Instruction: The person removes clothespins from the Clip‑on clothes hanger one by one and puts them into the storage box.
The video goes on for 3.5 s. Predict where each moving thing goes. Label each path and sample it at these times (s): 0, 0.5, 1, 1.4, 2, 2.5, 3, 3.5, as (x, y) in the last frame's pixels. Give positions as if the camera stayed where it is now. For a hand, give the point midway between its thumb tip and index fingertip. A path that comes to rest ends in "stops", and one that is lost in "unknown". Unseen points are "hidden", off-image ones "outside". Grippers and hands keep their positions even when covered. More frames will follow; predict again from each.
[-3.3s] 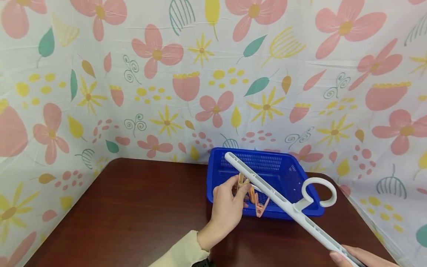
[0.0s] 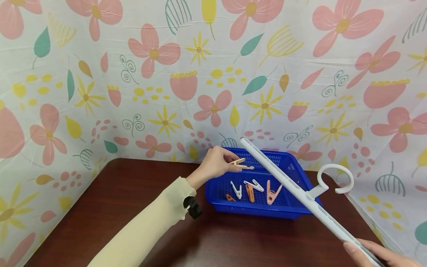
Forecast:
white plastic clothes hanger: (307, 198) (312, 197) (308, 199) (300, 199) (291, 198) (285, 196) (284, 194) (280, 195)
pale yellow clothespin: (240, 164) (245, 166) (222, 188) stops
pink clothespin: (272, 194) (276, 193) (273, 195) (266, 196) (258, 196) (252, 196) (253, 193) (250, 190)
left hand: (247, 165) (251, 167) (246, 162) (241, 170) (253, 198) (259, 196) (264, 189) (263, 187)
right hand: (358, 239) (365, 236) (359, 241) (352, 237) (339, 231) (333, 230) (331, 228) (326, 228)

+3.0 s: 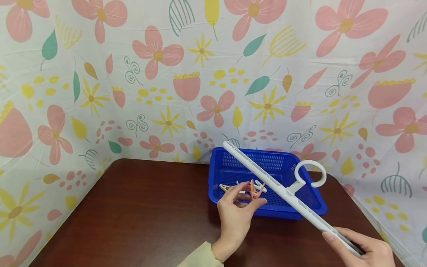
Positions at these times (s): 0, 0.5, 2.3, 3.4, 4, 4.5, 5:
white plastic clothes hanger: (288, 194) (283, 195) (281, 197) hidden (280, 191) (284, 192) (277, 192)
pink clothespin: (256, 193) (252, 190) (249, 181) (248, 173) (251, 173) (252, 174) (245, 175)
left hand: (267, 189) (266, 187) (261, 180) (258, 171) (258, 173) (259, 174) (255, 174)
right hand: (335, 229) (329, 229) (325, 236) unknown

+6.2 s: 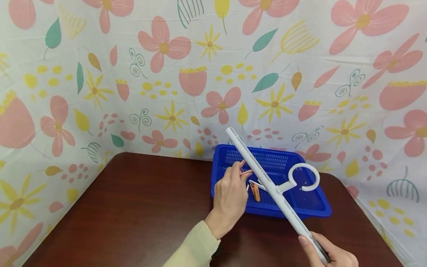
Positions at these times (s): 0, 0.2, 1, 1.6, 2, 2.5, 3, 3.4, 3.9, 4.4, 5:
white plastic clothes hanger: hidden hidden (275, 201) (284, 190) (287, 190) (290, 190) (293, 190) (298, 187) (299, 188) (299, 188) (295, 192)
pink clothespin: (245, 169) (243, 168) (236, 173) (232, 176) (232, 172) (235, 172) (239, 169) (245, 165) (246, 167) (248, 170) (238, 194)
left hand: (253, 170) (252, 167) (240, 163) (242, 171) (240, 173) (241, 174) (243, 171) (247, 165) (249, 168) (251, 170) (238, 165)

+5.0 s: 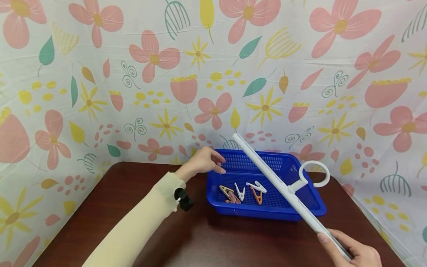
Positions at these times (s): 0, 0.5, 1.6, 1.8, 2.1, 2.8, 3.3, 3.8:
white plastic clothes hanger: (288, 192) (273, 200) (248, 231) (241, 241) (230, 250) (208, 248) (201, 243) hidden
left hand: (232, 168) (201, 182) (170, 201) (167, 202) (163, 202) (156, 204) (151, 204) unknown
right hand: (328, 231) (316, 236) (303, 258) (297, 262) outside (256, 260) (244, 254) unknown

